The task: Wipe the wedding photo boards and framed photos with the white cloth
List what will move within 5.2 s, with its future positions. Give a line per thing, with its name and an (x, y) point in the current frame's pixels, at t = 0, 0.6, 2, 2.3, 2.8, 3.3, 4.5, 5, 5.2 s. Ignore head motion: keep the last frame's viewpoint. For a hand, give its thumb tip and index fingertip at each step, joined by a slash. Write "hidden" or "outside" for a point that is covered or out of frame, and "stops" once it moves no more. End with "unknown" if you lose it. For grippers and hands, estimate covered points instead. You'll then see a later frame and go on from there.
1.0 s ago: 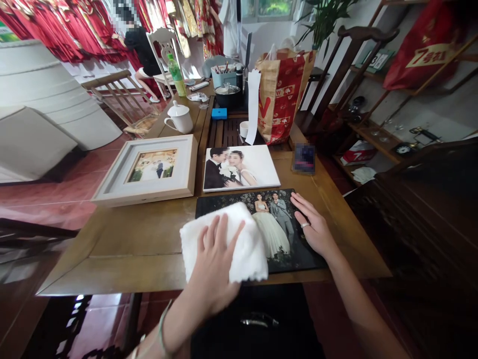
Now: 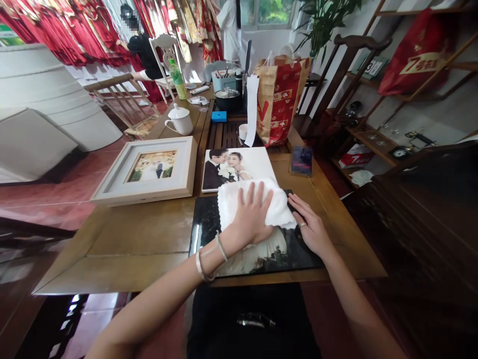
white cloth: (254, 207) (266, 237) (266, 229) (267, 268) (251, 234) (219, 212) (205, 216) (209, 241) (216, 211)
left hand: (269, 226)/(271, 191) (285, 269)/(288, 221) (287, 254)/(285, 212) (293, 311)/(296, 253) (268, 262)/(272, 218) (232, 223)/(238, 202) (217, 232)/(219, 201) (221, 268)/(225, 223) (229, 228)/(229, 194)

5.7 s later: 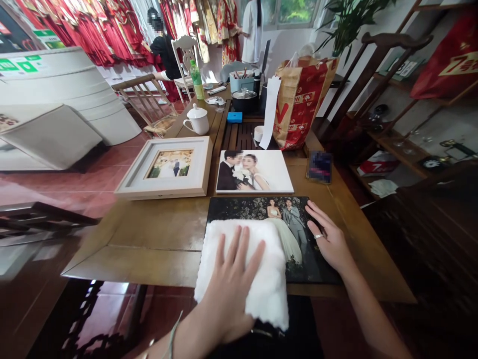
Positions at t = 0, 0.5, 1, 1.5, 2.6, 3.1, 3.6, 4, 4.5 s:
white cloth: (242, 270) (258, 242) (264, 217) (276, 279) (289, 238) (288, 281) (276, 252) (274, 230) (273, 274)
left hand: (247, 309)/(264, 246) (272, 281)/(279, 223) (281, 245)/(279, 201) (295, 335)/(301, 259) (313, 274)/(305, 221) (316, 327)/(311, 258) (300, 295)/(299, 237) (294, 261)/(295, 218) (295, 320)/(304, 261)

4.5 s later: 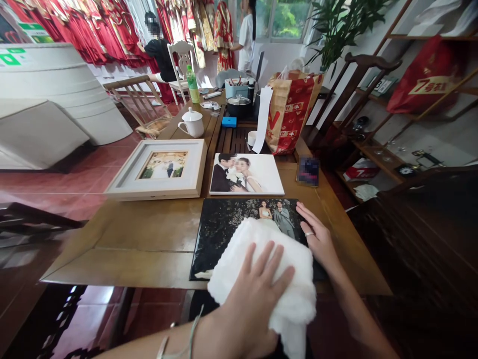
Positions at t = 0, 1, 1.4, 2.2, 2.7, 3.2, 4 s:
white cloth: (265, 274) (274, 247) (269, 220) (251, 228) (273, 242) (269, 281) (256, 282)
left hand: (285, 319)/(294, 261) (293, 282)/(301, 241) (289, 245)/(293, 214) (270, 256)/(273, 216) (293, 279)/(296, 233) (292, 349)/(302, 279) (273, 337)/(287, 270)

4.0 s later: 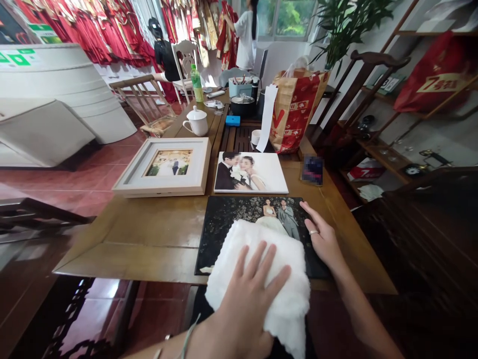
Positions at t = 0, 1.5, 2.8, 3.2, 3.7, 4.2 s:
white cloth: (260, 278) (246, 216) (238, 258) (228, 215) (219, 236) (217, 235)
left hand: (276, 332)/(291, 267) (259, 239)/(269, 205) (233, 289)/(262, 242) (234, 232)/(244, 203) (226, 254)/(235, 219) (226, 260)/(234, 217)

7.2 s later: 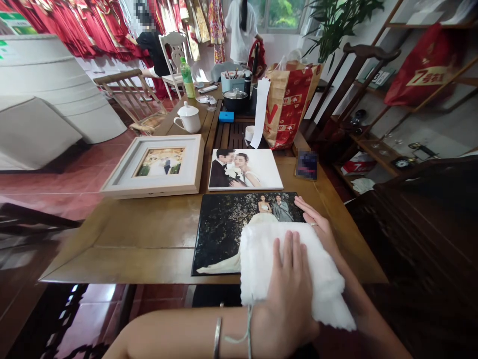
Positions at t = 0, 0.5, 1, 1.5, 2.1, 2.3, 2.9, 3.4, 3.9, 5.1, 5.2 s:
white cloth: (290, 271) (273, 229) (270, 211) (268, 269) (272, 222) (269, 261) (266, 204) (272, 261) (265, 240) (267, 261) (265, 235)
left hand: (319, 309)/(306, 248) (293, 256)/(286, 211) (290, 234)/(285, 198) (288, 314)/(292, 251) (291, 247)/(290, 209) (288, 303)/(295, 249) (285, 228)/(284, 194) (291, 303)/(297, 247) (285, 276)/(290, 233) (286, 300)/(292, 244) (283, 267)/(287, 224)

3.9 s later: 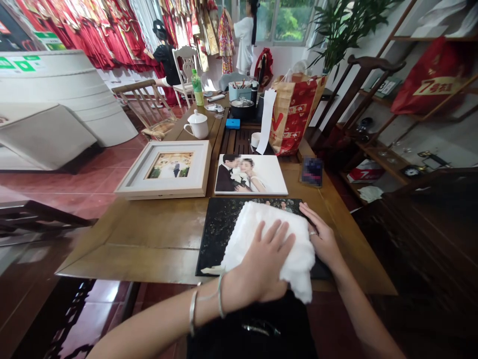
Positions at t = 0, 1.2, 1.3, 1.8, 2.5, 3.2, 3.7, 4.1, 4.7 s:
white cloth: (270, 244) (271, 266) (269, 240) (262, 269) (247, 214) (238, 216) (226, 268) (233, 220) (219, 281)
left hand: (290, 282)/(295, 238) (290, 307)/(297, 250) (287, 273)/(292, 229) (283, 314)/(287, 250) (261, 234)/(266, 201) (247, 238)/(257, 205) (222, 309)/(250, 246) (242, 243)/(251, 207) (214, 327)/(243, 254)

